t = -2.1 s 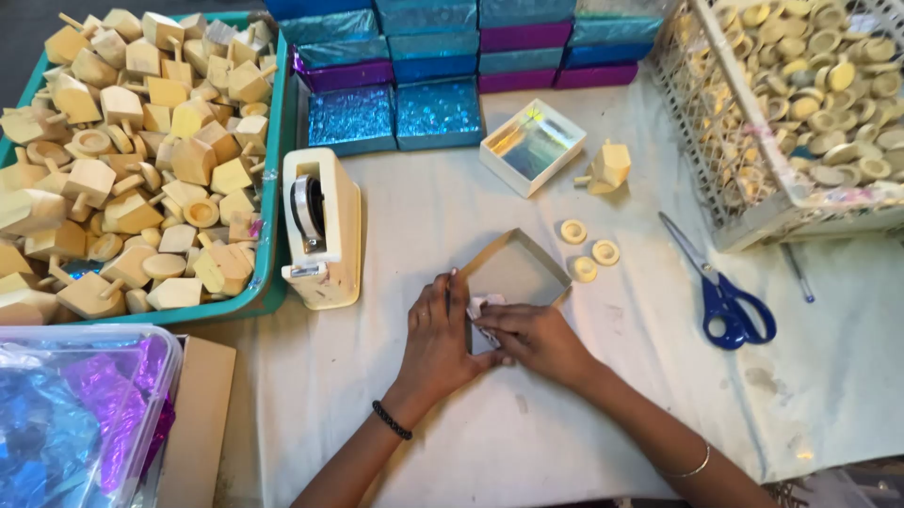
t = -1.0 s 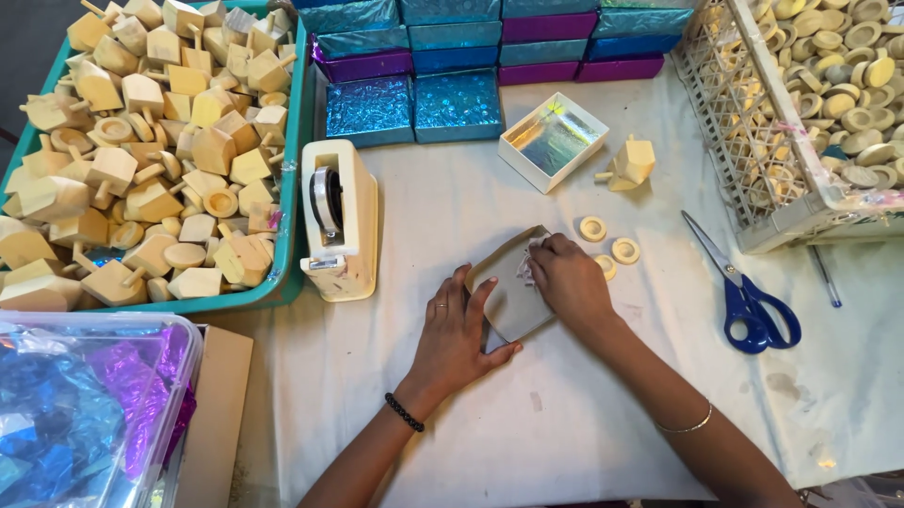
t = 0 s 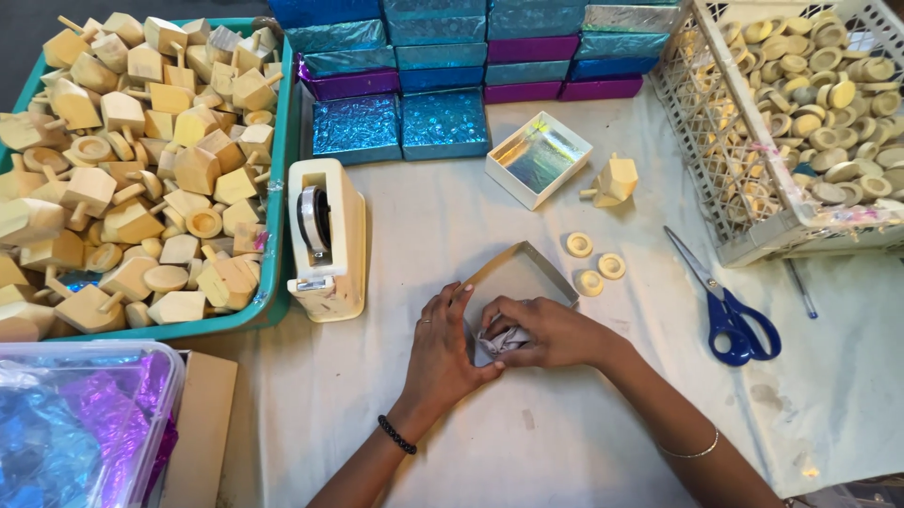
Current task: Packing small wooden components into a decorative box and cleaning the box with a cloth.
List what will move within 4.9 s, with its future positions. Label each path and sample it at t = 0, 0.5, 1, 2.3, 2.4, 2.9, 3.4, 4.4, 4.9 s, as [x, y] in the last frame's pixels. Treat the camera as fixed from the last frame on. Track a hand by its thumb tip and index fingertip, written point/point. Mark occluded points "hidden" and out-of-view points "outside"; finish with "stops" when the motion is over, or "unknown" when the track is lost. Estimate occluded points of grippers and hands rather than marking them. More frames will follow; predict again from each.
pale pink cloth: [503, 339] [522, 343] [516, 328] [525, 268] [523, 266] [543, 290] [518, 317] [497, 326] [490, 293]
right hand: [500, 365]/[490, 325] [523, 373]/[511, 349] [521, 322]/[508, 312] [494, 306]/[522, 260] [494, 308]/[520, 260] [486, 334]/[533, 271] [461, 368]/[490, 294] [503, 300]/[500, 290] [473, 343]/[469, 303]

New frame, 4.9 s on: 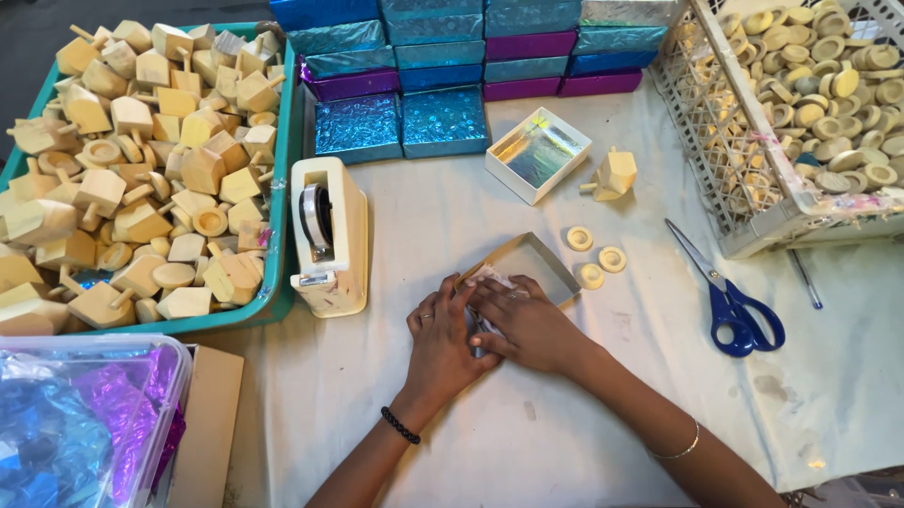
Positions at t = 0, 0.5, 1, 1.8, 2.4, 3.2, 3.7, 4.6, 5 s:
pale pink cloth: [493, 289] [514, 283] [502, 319] [521, 335] [486, 337] [692, 203] [630, 221] [658, 216] [670, 220]
wooden dreidel: [619, 169] [619, 169] [619, 169] [619, 169] [619, 169] [619, 169] [619, 169] [619, 169] [623, 192]
left hand: [498, 353]/[468, 282] [509, 353]/[469, 282] [504, 350]/[466, 282] [506, 353]/[468, 282] [500, 353]/[479, 297] [490, 330]/[489, 300] [489, 324]/[481, 289] [620, 211]/[650, 144] [604, 203]/[635, 173]
right hand: [476, 339]/[472, 299] [504, 306]/[519, 267] [499, 331]/[532, 336] [542, 337]/[526, 326] [502, 330]/[488, 325] [688, 208]/[703, 187] [643, 226]/[642, 210] [636, 227]/[629, 216] [636, 230]/[629, 219]

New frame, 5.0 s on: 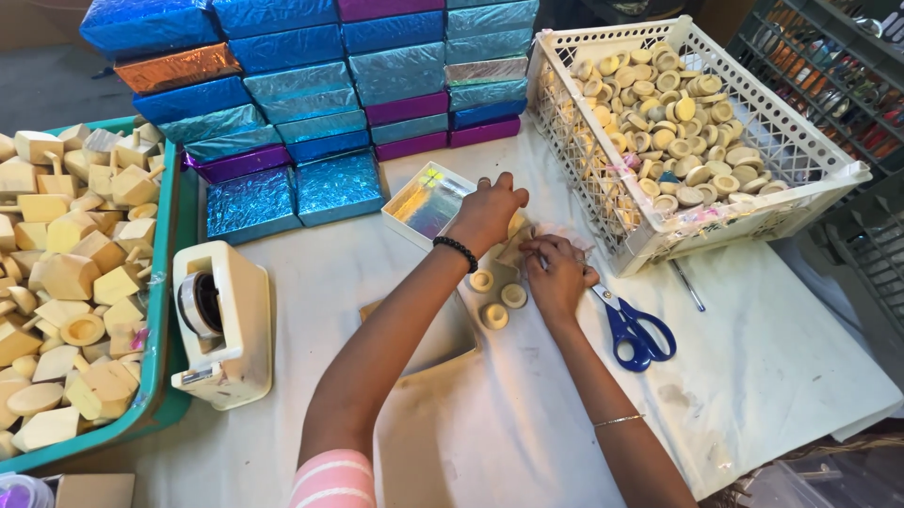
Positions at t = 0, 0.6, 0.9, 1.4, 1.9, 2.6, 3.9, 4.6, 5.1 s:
pale pink cloth: [565, 243] [551, 243] [539, 260] stops
wooden dreidel: [516, 224] [510, 223] [476, 256] [374, 382] [373, 376] [371, 374] [378, 386] [397, 341] [398, 350]
wooden dreidel: [511, 250] [506, 244] [504, 240] [448, 301] [454, 314] [448, 323] stops
left hand: [500, 237]/[522, 205] [505, 235]/[517, 218] [495, 268]/[492, 235] [388, 389]/[392, 357] [373, 400]/[387, 381] [373, 400]/[394, 373] [389, 406]/[391, 377] [408, 403]/[384, 344] [404, 399]/[381, 344]
right hand: [531, 257]/[524, 248] [538, 247]/[547, 225] [500, 281]/[506, 231] [467, 312]/[444, 293] [475, 334]/[458, 336] [455, 333]/[440, 329] [391, 417]/[375, 352] [400, 358]/[400, 321] [394, 372]/[404, 318]

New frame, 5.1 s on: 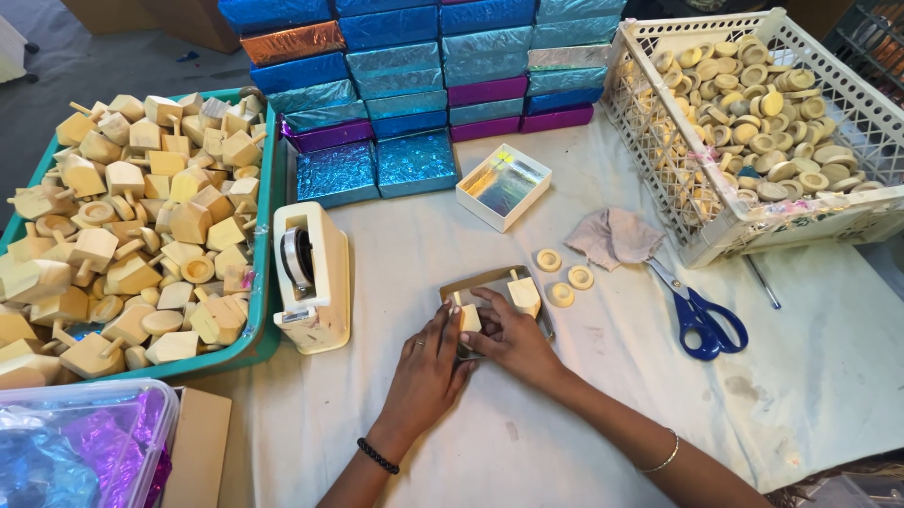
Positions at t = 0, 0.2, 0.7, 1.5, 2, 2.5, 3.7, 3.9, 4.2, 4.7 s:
brown cardboard box lid: [494, 308] [494, 308] [494, 308] [480, 311] [427, 292] [400, 290] [405, 278] stops
white box with shiny lining: [503, 186] [503, 186] [503, 186] [503, 186] [533, 208] [517, 296] stops
wooden dreidel: [468, 317] [465, 317] [462, 322] [477, 272] [499, 279] [495, 348] [491, 313] [480, 315] stops
wooden dreidel: [524, 294] [524, 294] [524, 294] [524, 294] [524, 294] [524, 294] [454, 314] [443, 313] [456, 318] [526, 268]
left hand: [471, 364]/[454, 309] [472, 363]/[451, 308] [471, 364]/[455, 309] [469, 359]/[457, 320] [438, 338]/[428, 336] [409, 320]/[398, 307] [459, 317]/[449, 298] [441, 314]/[440, 299] [461, 328]/[447, 290] [487, 336]/[481, 296]
right hand: [464, 338]/[474, 288] [464, 336]/[467, 300] [471, 335]/[468, 295] [499, 294]/[503, 258] [528, 263]/[531, 237] [538, 309]/[527, 293] [494, 288]/[494, 271] [504, 279]/[498, 266] [471, 336]/[463, 293] [530, 269]/[536, 239]

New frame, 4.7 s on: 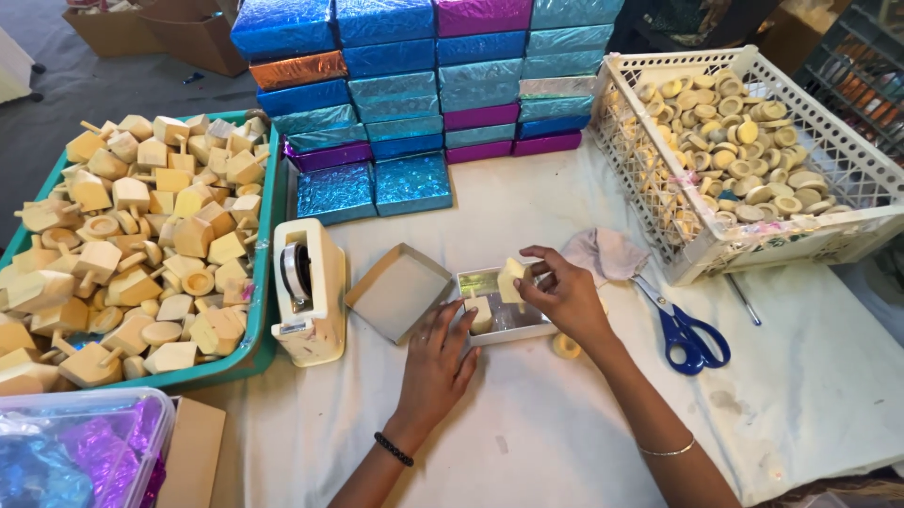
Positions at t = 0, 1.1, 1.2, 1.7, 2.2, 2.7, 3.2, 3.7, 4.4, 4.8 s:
brown cardboard box lid: [400, 292] [400, 292] [400, 292] [392, 278] [391, 264] stops
white box with shiny lining: [504, 303] [495, 310] [495, 310] [495, 311] [485, 319] [482, 329] stops
wooden dreidel: [513, 282] [519, 307] [514, 307] [505, 319] stops
round wooden disc: [595, 310] [595, 310] [595, 310] [595, 310] [595, 310] [595, 310] [585, 308] [575, 307] [542, 297] [610, 290]
left hand: [476, 349]/[471, 310] [461, 336]/[436, 318] [452, 335]/[429, 323] [432, 329]/[406, 312] [480, 360]/[465, 316] [480, 374]/[469, 334] [481, 371]/[470, 328] [479, 374]/[470, 332] [476, 356]/[468, 330] [473, 352]/[469, 330]
right hand: [518, 285]/[524, 256] [517, 316]/[508, 303] [516, 318]/[506, 300] [507, 311]/[508, 270] [494, 323]/[495, 279] [494, 326]/[489, 288] [540, 283]/[537, 263] [560, 330]/[561, 305] [540, 311]/[529, 284] [617, 250]/[610, 247]

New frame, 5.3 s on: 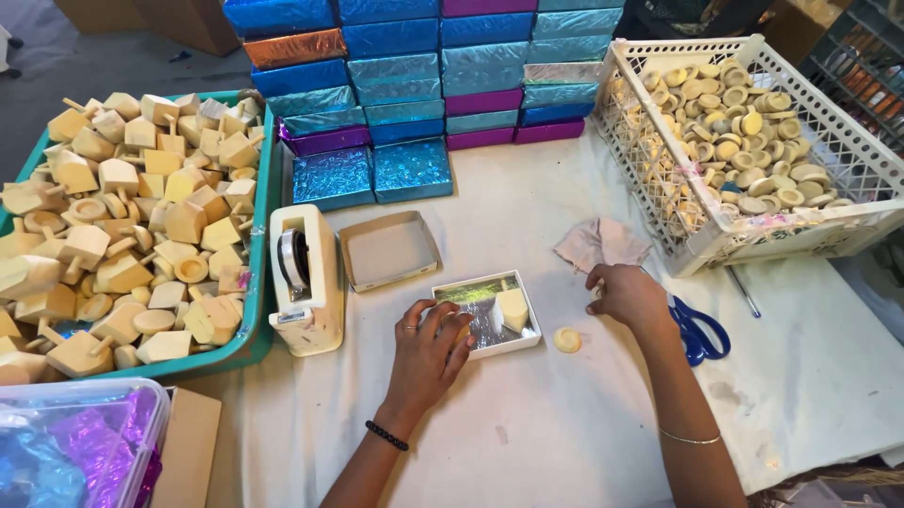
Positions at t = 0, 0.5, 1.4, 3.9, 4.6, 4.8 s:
round wooden disc: [599, 289] [533, 290] [470, 303] [465, 306] [471, 300] [472, 299]
left hand: [471, 340]/[469, 317] [483, 341]/[467, 304] [476, 339]/[470, 325] outside/[507, 507] [478, 357]/[463, 305] [480, 359]/[462, 304]
right hand: [592, 314]/[593, 288] [530, 305]/[523, 288] [485, 310]/[482, 278] [468, 322]/[469, 314] [477, 332]/[472, 315] [478, 336]/[470, 311]

